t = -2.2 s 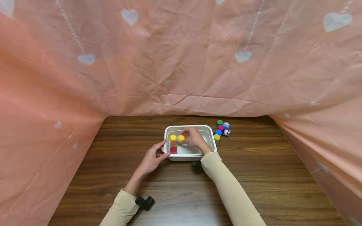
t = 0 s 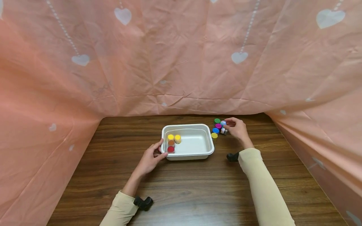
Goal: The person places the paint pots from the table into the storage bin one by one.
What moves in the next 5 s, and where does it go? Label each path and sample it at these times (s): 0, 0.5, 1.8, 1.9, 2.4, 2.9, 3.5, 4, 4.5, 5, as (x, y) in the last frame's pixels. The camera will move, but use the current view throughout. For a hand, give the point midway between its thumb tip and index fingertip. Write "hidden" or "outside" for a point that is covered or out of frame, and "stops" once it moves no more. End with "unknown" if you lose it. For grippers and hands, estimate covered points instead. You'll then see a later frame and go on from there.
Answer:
black paint pot: (224, 131) (224, 131) (226, 128) (225, 127) (218, 125) (203, 127) (186, 133) (181, 138) (179, 142) (179, 143)
right hand: (227, 123) (229, 129) (230, 127) (229, 126) (222, 123) (208, 126) (190, 132) (183, 138) (181, 141) (181, 143)

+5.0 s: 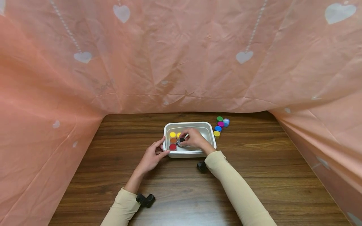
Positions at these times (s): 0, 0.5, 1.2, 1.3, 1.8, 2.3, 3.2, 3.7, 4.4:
ochre yellow paint pot: (217, 134) (217, 134) (217, 134) (217, 134) (217, 134) (217, 134) (218, 136) (219, 134) (219, 125)
right hand: (183, 142) (183, 142) (186, 136) (189, 133) (214, 124) (221, 131) (220, 136) (219, 133) (221, 124)

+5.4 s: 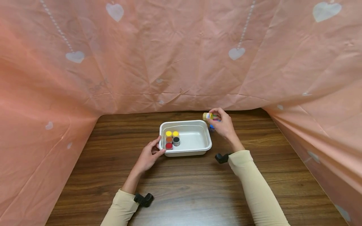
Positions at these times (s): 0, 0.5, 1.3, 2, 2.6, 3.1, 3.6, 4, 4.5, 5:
ochre yellow paint pot: (208, 116) (202, 119) (189, 127) (181, 133) (178, 140) (178, 143) (177, 144) stops
right hand: (210, 115) (203, 119) (188, 127) (182, 133) (179, 140) (179, 143) (180, 146) stops

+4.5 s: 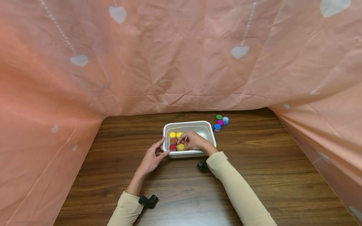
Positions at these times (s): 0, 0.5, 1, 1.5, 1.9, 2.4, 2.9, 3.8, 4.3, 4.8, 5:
blue paint pot: (217, 127) (217, 127) (217, 127) (217, 127) (217, 127) (217, 127) (218, 130) (220, 128) (220, 122) (217, 118) (214, 120)
right hand: (184, 148) (184, 148) (184, 148) (193, 135) (212, 120) (220, 124) (219, 129) (220, 127) (222, 121) (219, 119) (216, 119)

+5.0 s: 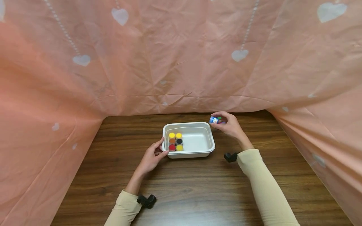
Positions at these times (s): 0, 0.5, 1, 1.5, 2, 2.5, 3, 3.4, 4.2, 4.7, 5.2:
blue paint pot: (214, 121) (208, 121) (198, 123) (192, 126) (189, 127) (187, 131) (186, 134) stops
right hand: (215, 120) (209, 121) (198, 122) (193, 125) (190, 127) (188, 131) (188, 134) (188, 136) (188, 136) (188, 135) (190, 131)

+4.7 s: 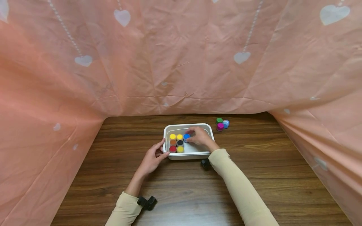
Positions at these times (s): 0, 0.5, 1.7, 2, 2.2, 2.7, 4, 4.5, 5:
magenta paint pot: (220, 127) (220, 127) (220, 127) (221, 127) (221, 128) (221, 127) (215, 117) (210, 117) (203, 120)
right hand: (189, 137) (191, 132) (223, 124) (223, 126) (222, 128) (223, 127) (216, 116) (212, 116) (203, 118)

